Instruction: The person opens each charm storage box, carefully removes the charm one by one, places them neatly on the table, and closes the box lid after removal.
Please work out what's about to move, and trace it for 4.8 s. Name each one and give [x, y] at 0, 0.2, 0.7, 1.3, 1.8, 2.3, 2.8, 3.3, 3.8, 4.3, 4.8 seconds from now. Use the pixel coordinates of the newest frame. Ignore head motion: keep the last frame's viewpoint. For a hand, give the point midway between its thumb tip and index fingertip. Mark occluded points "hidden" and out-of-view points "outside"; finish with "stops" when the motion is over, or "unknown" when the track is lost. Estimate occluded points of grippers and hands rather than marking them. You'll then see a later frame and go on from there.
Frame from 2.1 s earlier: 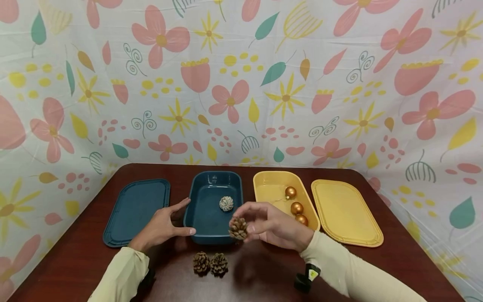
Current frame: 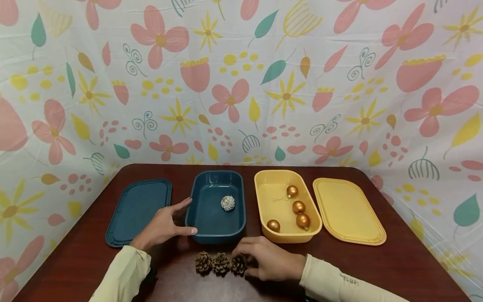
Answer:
white pine cone: [228, 202] [228, 202] [228, 202] [228, 202] [228, 202] [228, 202] [227, 204] [226, 202] [226, 196] [238, 205] [256, 231]
right hand: [244, 266] [245, 266] [245, 266] [240, 235] [223, 194] [227, 195] [233, 203] [232, 201] [232, 198] [243, 204] [263, 228]

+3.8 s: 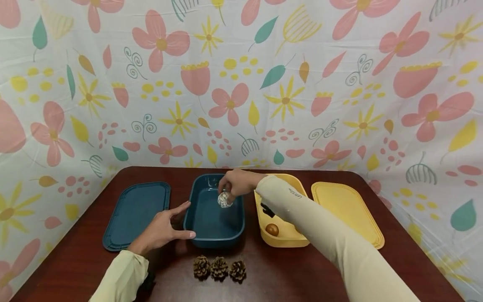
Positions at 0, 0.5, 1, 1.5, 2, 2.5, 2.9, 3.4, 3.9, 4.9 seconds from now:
white pine cone: [225, 199] [237, 208] [256, 234] [262, 262] [260, 268] [256, 269] stops
right hand: [231, 201] [242, 207] [263, 231] [268, 263] [266, 268] [263, 268] [261, 270] [262, 270] [265, 269] [285, 244]

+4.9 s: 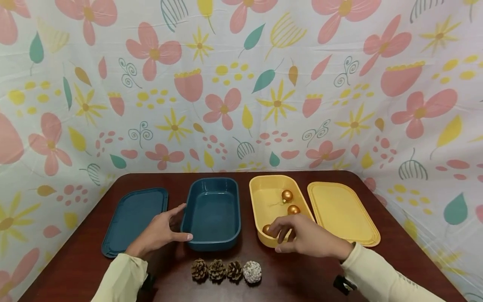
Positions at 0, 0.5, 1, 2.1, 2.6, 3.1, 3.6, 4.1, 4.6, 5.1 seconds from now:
gold ball ornament: [267, 229] [267, 229] [267, 229] [267, 229] [268, 229] [267, 229] [272, 220] [282, 230] [282, 244] [278, 265]
left hand: [198, 218] [221, 206] [260, 204] [263, 210] stops
right hand: [279, 243] [286, 228] [283, 223] [279, 227] [275, 230] [275, 229] [280, 221] [290, 231] [290, 247] [285, 266]

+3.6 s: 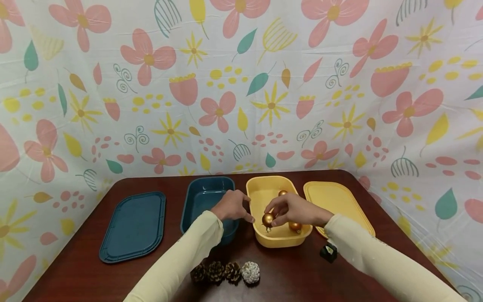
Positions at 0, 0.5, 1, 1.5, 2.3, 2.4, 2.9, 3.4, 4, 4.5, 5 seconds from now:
gold ball ornament: [268, 220] [278, 230] [279, 244] [275, 264] [271, 268] stops
right hand: [276, 221] [286, 230] [286, 246] [282, 265] [277, 268] [276, 268] [275, 268] [276, 266] [287, 223] [299, 220] [301, 222]

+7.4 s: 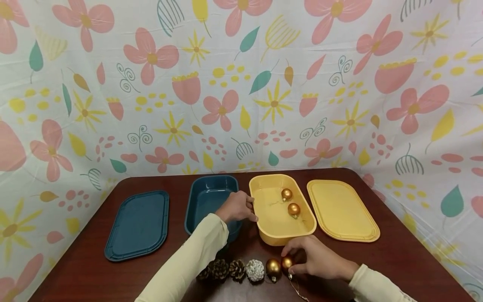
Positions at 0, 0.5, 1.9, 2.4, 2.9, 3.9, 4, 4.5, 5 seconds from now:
gold ball ornament: [294, 209] [294, 209] [294, 209] [294, 209] [294, 209] [288, 200] [286, 200] [292, 211] [304, 238]
right hand: [292, 265] [291, 264] [297, 222] [294, 202] [299, 205] [292, 202] [291, 200] [298, 209] [311, 236]

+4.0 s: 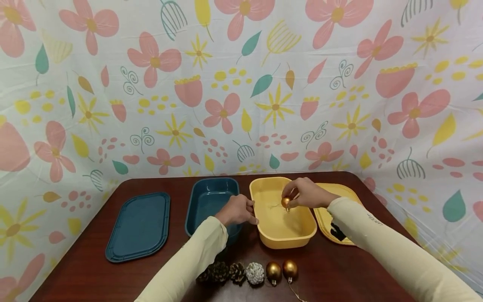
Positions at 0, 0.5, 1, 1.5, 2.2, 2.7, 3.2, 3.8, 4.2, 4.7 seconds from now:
gold ball ornament: [287, 202] [293, 214] [305, 241] [304, 262] stops
right hand: [292, 203] [298, 212] [311, 239] [309, 263] [307, 262] [309, 261] [319, 257] [296, 187] [284, 179] [288, 189]

